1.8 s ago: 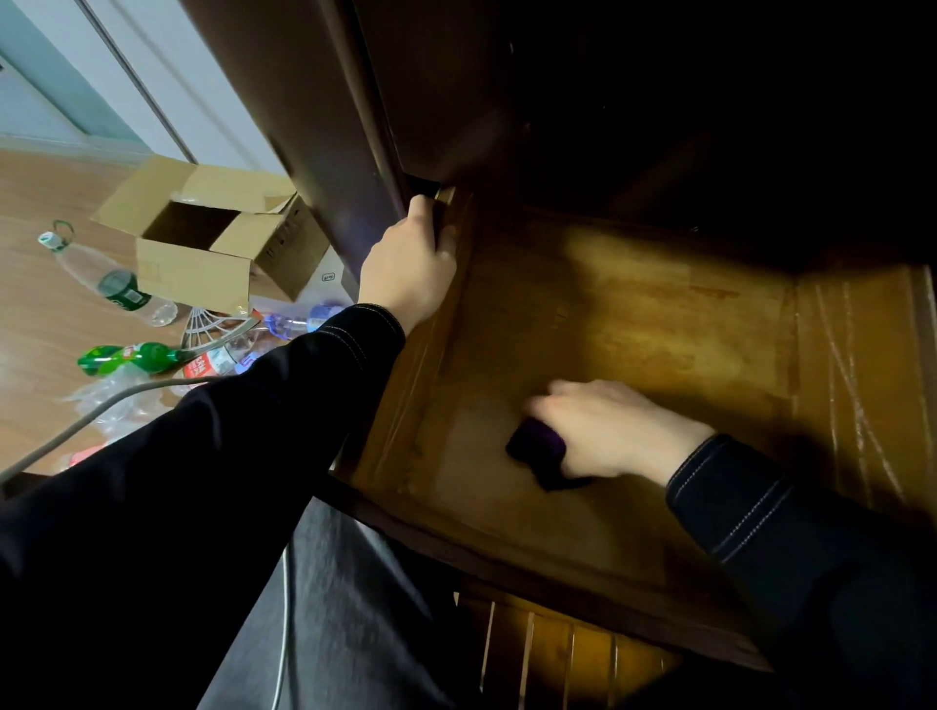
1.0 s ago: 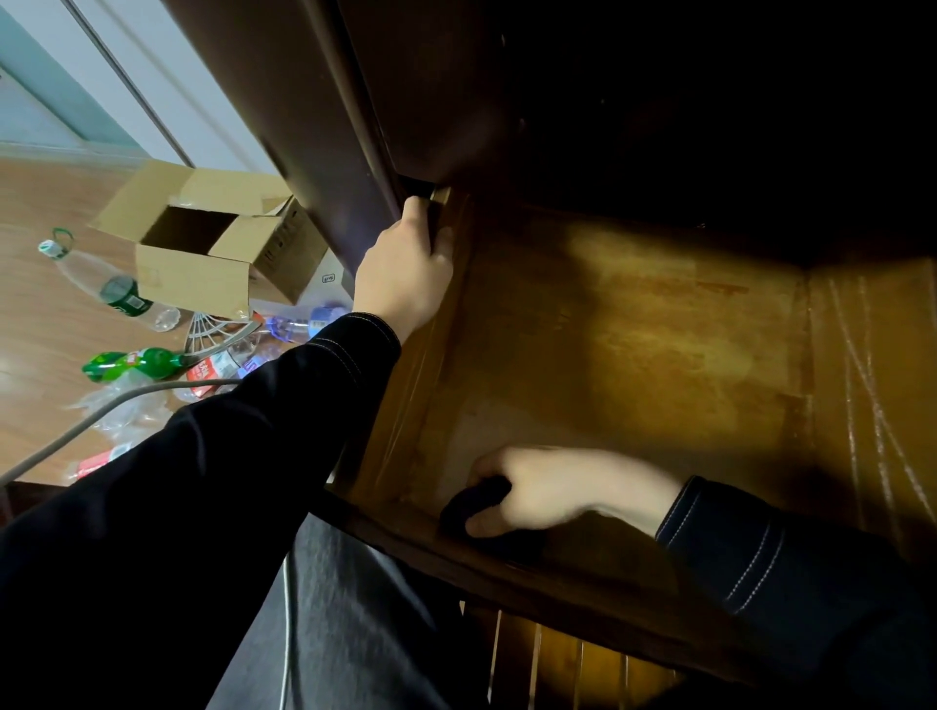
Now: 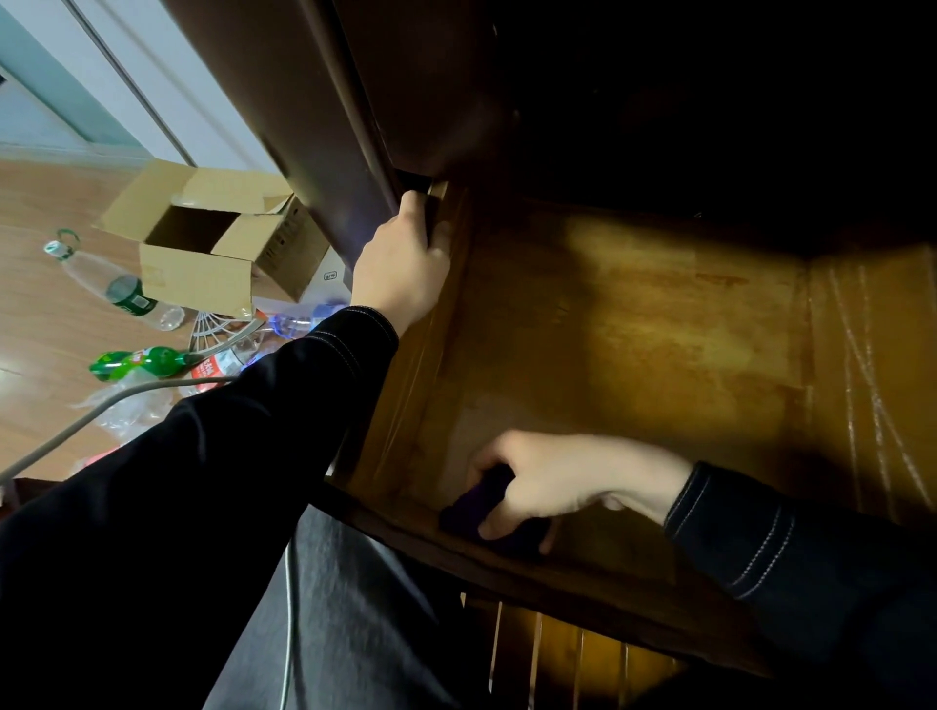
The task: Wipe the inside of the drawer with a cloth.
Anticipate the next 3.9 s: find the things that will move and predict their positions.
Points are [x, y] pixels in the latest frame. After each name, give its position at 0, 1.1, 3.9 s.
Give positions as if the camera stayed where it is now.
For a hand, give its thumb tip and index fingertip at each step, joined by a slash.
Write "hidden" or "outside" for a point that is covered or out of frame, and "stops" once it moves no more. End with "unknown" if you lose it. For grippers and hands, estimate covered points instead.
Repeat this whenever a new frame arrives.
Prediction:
purple cloth: [486, 512] [507, 520] [540, 527]
left hand: [441, 220]/[424, 208] [441, 224]/[424, 213] [535, 438]/[570, 351]
right hand: [478, 538]/[465, 512] [502, 525]/[479, 509] [534, 539]/[499, 532]

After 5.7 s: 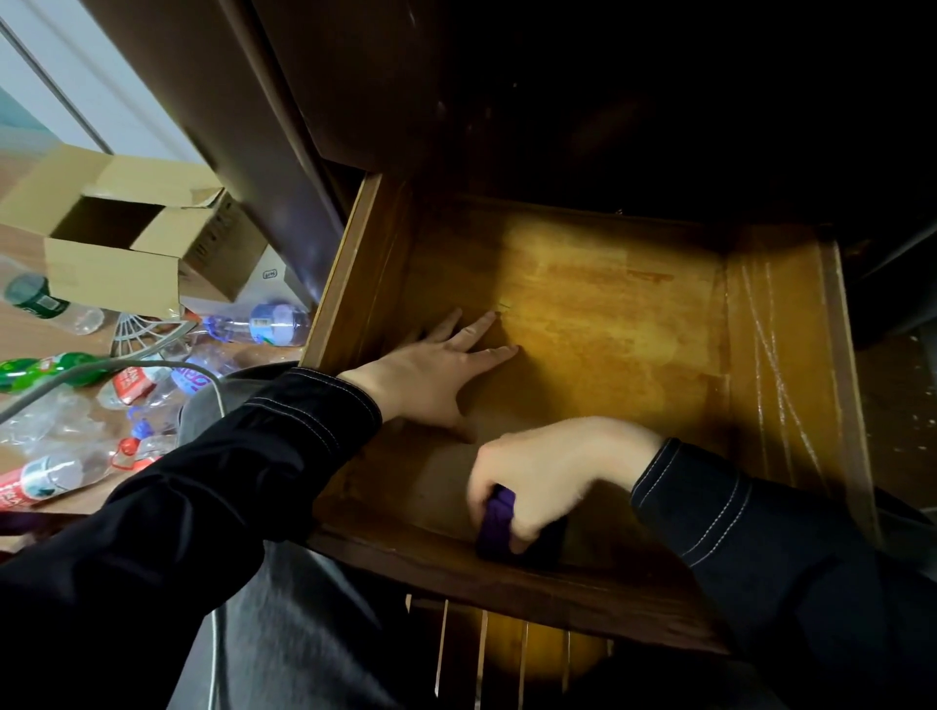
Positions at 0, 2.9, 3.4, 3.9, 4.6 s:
purple cloth: hidden hidden hidden [537, 476] [508, 421]
left hand: [473, 434]/[517, 341] [472, 438]/[516, 342] [471, 437]/[517, 343] [481, 410]/[520, 334] [526, 429]/[533, 403]

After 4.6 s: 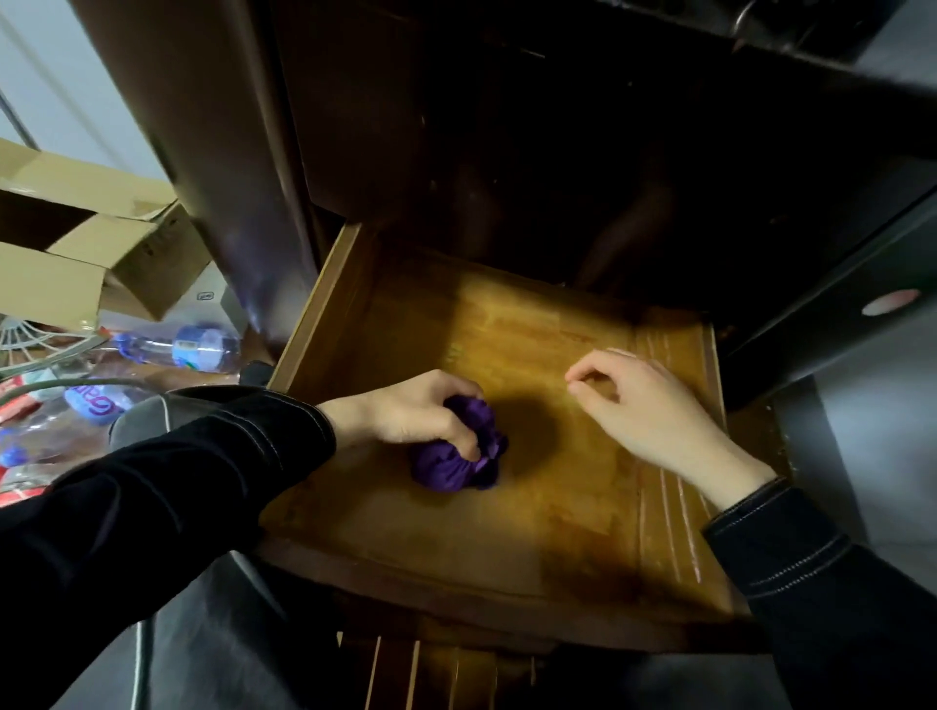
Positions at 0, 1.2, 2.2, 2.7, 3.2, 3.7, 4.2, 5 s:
purple cloth: [458, 451] hidden [490, 562] [486, 561] [497, 568] [504, 572] [531, 571] [548, 575]
right hand: [567, 383]/[559, 379] [629, 413]/[628, 429] stops

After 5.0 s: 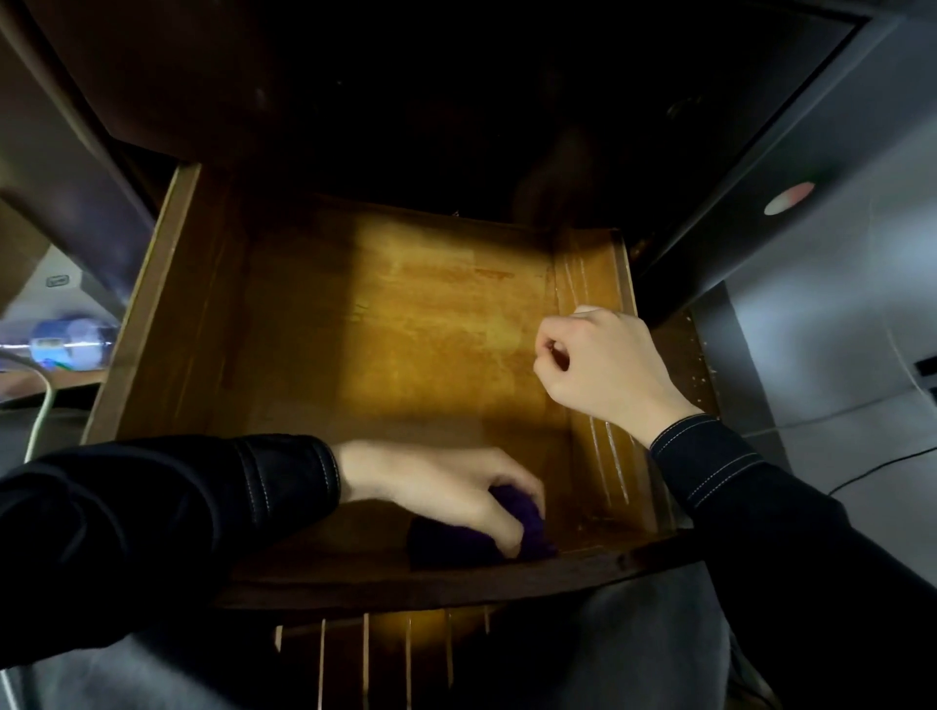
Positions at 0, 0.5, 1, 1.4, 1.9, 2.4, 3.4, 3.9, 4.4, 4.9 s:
purple cloth: [479, 531] [454, 535] [494, 526] [495, 527] [458, 532] [451, 528] [465, 534] [525, 522] [514, 532] [539, 526]
left hand: [519, 541]/[533, 539] [499, 545]/[511, 538] [515, 540]/[552, 533] [513, 535]/[560, 529] [499, 540]/[525, 541] [503, 536]/[546, 548] [517, 532]/[510, 546] [558, 532]/[554, 524] [577, 536]/[584, 521] [578, 529]/[603, 521]

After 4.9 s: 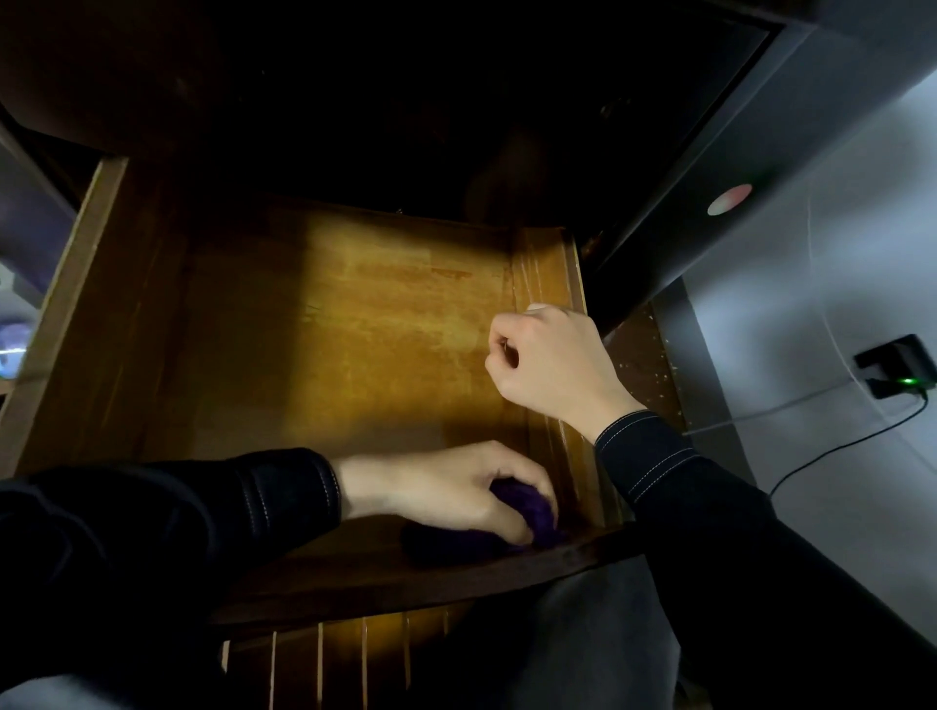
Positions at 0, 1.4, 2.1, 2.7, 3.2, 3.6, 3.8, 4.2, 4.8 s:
purple cloth: [490, 524] [505, 520] [501, 521] [501, 522] [528, 522] [510, 526] [506, 529] [464, 462] [474, 470]
left hand: [528, 526]/[554, 517] [515, 529]/[544, 528] [562, 522]/[564, 511] [555, 516]/[559, 504] [531, 509]/[532, 507] [565, 514]/[567, 502] [536, 514]/[536, 503] [513, 423]/[511, 409] [496, 444]/[526, 435]

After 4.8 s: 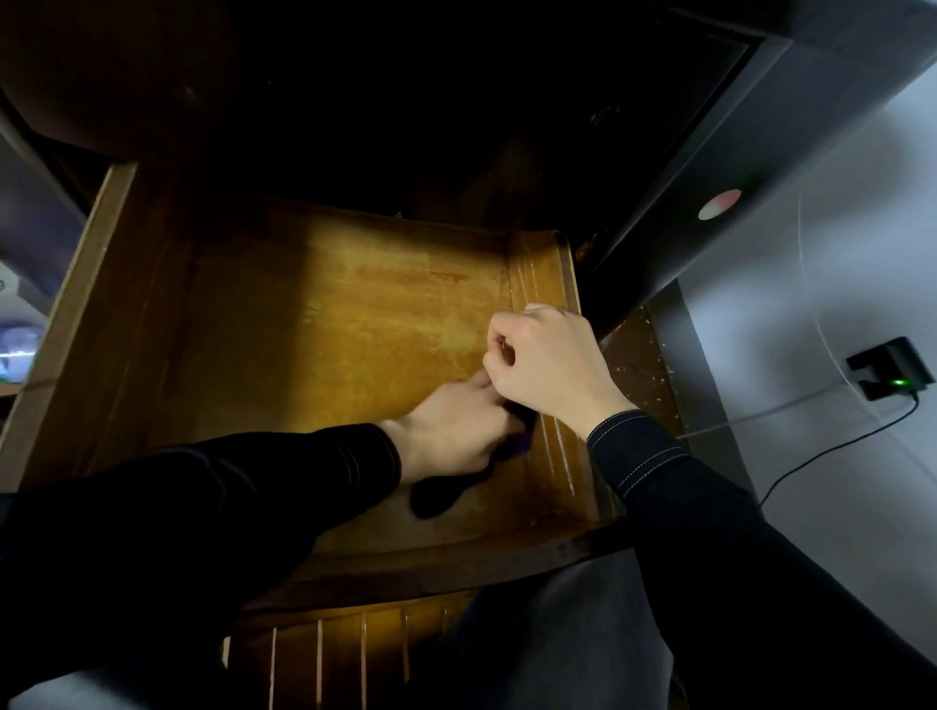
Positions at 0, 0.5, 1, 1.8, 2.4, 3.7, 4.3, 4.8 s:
purple cloth: [471, 468] [462, 527] [465, 442] [472, 524] [506, 514] [432, 424] [284, 358] [294, 347]
left hand: [493, 443]/[522, 434] [503, 512]/[526, 512] [490, 391]/[502, 350] [517, 512]/[544, 513] [505, 522]/[537, 527] [449, 382]/[468, 375] [248, 306]/[256, 269] [127, 196]/[127, 220]
right hand: [496, 347]/[499, 357] [494, 347]/[496, 359] [496, 343]/[501, 356] [497, 343]/[499, 355] [497, 345]/[500, 355] [496, 334]/[490, 334] [272, 329]/[270, 298] [235, 323]/[282, 309]

